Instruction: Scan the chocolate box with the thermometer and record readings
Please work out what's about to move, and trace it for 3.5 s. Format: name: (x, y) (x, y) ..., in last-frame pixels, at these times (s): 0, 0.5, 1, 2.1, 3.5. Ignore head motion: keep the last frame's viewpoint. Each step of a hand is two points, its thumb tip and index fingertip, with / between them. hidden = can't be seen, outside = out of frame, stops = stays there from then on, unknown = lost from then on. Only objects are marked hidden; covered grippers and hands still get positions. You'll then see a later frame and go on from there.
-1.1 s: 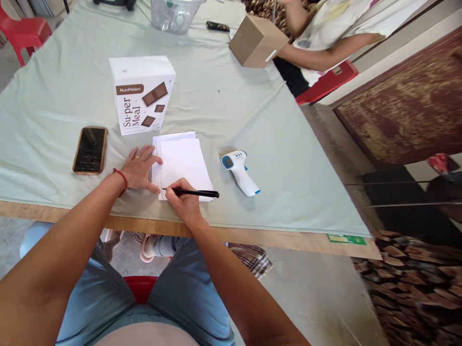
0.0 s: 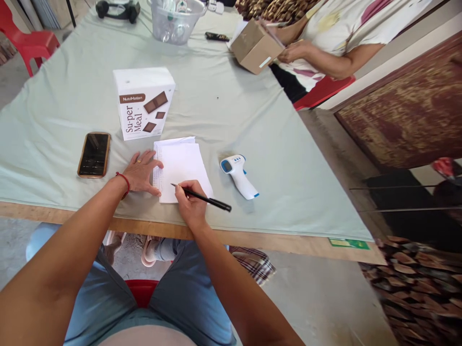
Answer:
white Super Meal chocolate box: (144, 106) (144, 106) (141, 96) (145, 139) (144, 139)
white and blue infrared thermometer: (238, 176) (238, 176) (238, 159) (158, 180) hidden
black pen: (202, 198) (185, 177) stops
left hand: (159, 197)/(161, 171) (146, 163)/(142, 156) (132, 119)/(115, 105) (129, 155)/(127, 148) (131, 154)/(127, 147)
right hand: (179, 188)/(179, 189) (227, 171)/(229, 160) (224, 173)/(229, 161) (145, 185)/(146, 191) unknown

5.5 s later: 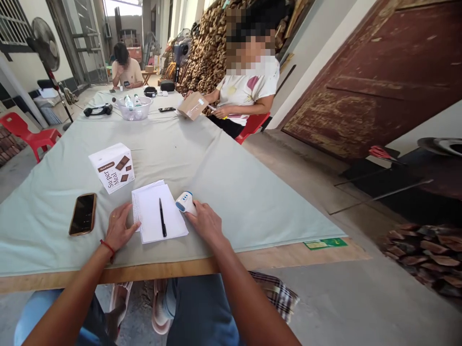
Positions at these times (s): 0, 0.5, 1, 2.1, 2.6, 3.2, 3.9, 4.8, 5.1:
black pen: (162, 217) (163, 219) (166, 230) (165, 237) (164, 239) (164, 239) (166, 238) (153, 225) (155, 223)
left hand: (139, 221)/(133, 205) (143, 229)/(144, 219) (148, 247)/(147, 223) (149, 245)/(148, 224) (148, 245)/(148, 224) (148, 245)/(148, 224) (149, 245)/(148, 224) (145, 244)/(145, 223) (123, 204)/(110, 192)
right hand: (189, 213)/(191, 202) (165, 215)/(165, 211) (157, 221)/(156, 216) (150, 239)/(151, 240) (150, 240)/(150, 241) (150, 240)/(151, 242) (152, 239)/(153, 240) (173, 215)/(161, 204) (197, 210)/(195, 201)

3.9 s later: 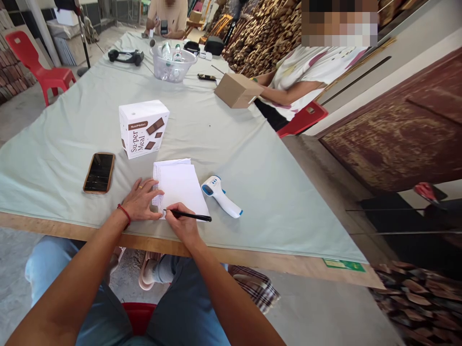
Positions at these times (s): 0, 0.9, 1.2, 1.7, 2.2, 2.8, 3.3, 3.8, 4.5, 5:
white Super Meal chocolate box: (144, 130) (144, 130) (144, 130) (145, 116) (145, 152) (144, 149) (145, 153) (145, 156) (141, 154) (139, 116)
white and blue infrared thermometer: (220, 196) (220, 196) (220, 196) (229, 173) (213, 181) (158, 187) (160, 186) (156, 189) hidden hidden
black pen: (188, 214) (174, 198) stops
left hand: (160, 216)/(162, 196) (156, 214)/(160, 194) (141, 169)/(128, 152) (135, 131)/(119, 119) (125, 157)/(126, 156) (126, 159)/(126, 160) (129, 160)/(130, 160) (130, 162)/(130, 159) (133, 166)/(126, 161) (131, 138)/(118, 131)
right hand: (168, 211)/(167, 212) (194, 193)/(183, 179) (220, 194)/(221, 184) (215, 186)/(220, 174) (184, 192)/(181, 190) (140, 192)/(141, 194) (142, 191)/(144, 197) (143, 193)/(144, 198) (198, 199)/(188, 206) (304, 233)/(266, 231)

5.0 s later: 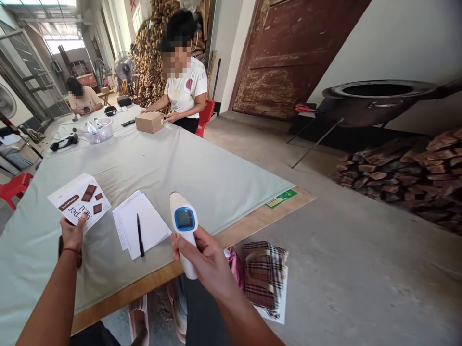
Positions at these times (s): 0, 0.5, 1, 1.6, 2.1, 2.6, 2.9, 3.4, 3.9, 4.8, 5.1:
white Super Meal chocolate box: (80, 201) (85, 202) (86, 212) stops
white and blue infrared thermometer: (185, 231) (169, 214) (152, 217) (137, 233) stops
black pen: (140, 235) (140, 235) (140, 235) (142, 233) (152, 252) (149, 255) (149, 257) (150, 256) (151, 257) (154, 255) (151, 241)
left hand: (86, 215)/(76, 215) (99, 226)/(82, 221) (134, 253)/(130, 238) (143, 267)/(135, 243) stops
right hand: (175, 236)/(173, 241) (171, 223)/(170, 210) (166, 214)/(167, 209) (154, 228)/(153, 230) (141, 257)/(142, 256) (140, 260)/(143, 261) (140, 261)/(142, 262) (142, 260)/(144, 262) (141, 260)/(144, 262) (143, 256)/(145, 259) (154, 230)/(144, 226)

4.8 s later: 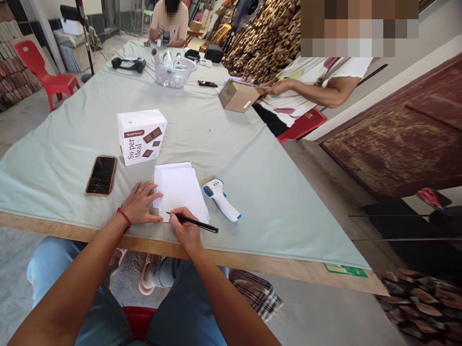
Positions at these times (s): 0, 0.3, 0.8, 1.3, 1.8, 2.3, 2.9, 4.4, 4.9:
white Super Meal chocolate box: (142, 137) (142, 137) (142, 137) (142, 143) (142, 150) (150, 174) (148, 176) (149, 166) (144, 132)
white and blue infrared thermometer: (221, 199) (221, 199) (221, 199) (238, 184) (265, 176) (183, 189) (169, 189) (236, 219) (242, 201)
black pen: (193, 222) (189, 207) (185, 199) stops
right hand: (172, 214)/(170, 217) (192, 199)/(182, 189) (216, 197)/(223, 184) (213, 195)/(216, 189) (218, 189)/(232, 180) (158, 194)/(158, 202) (154, 191)/(153, 198) (197, 220)/(188, 225) (225, 207)/(219, 205)

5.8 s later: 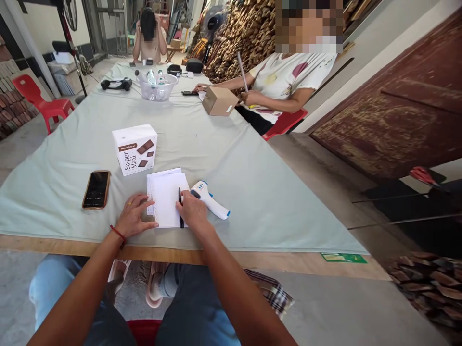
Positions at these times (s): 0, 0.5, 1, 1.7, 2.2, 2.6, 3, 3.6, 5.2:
white and blue infrared thermometer: (209, 199) (209, 199) (209, 199) (209, 199) (209, 199) (209, 199) (209, 199) (209, 199) (197, 192)
black pen: (180, 205) (186, 217) (188, 229) (182, 224) (182, 225) (183, 225) (183, 225) (184, 225) (155, 208)
right hand: (179, 202)/(178, 196) (176, 208)/(173, 206) (165, 223)/(164, 222) (163, 225)/(162, 226) (163, 225)/(163, 227) (163, 225)/(163, 227) (163, 225)/(163, 227) (164, 224)/(164, 226) (201, 199)/(204, 192)

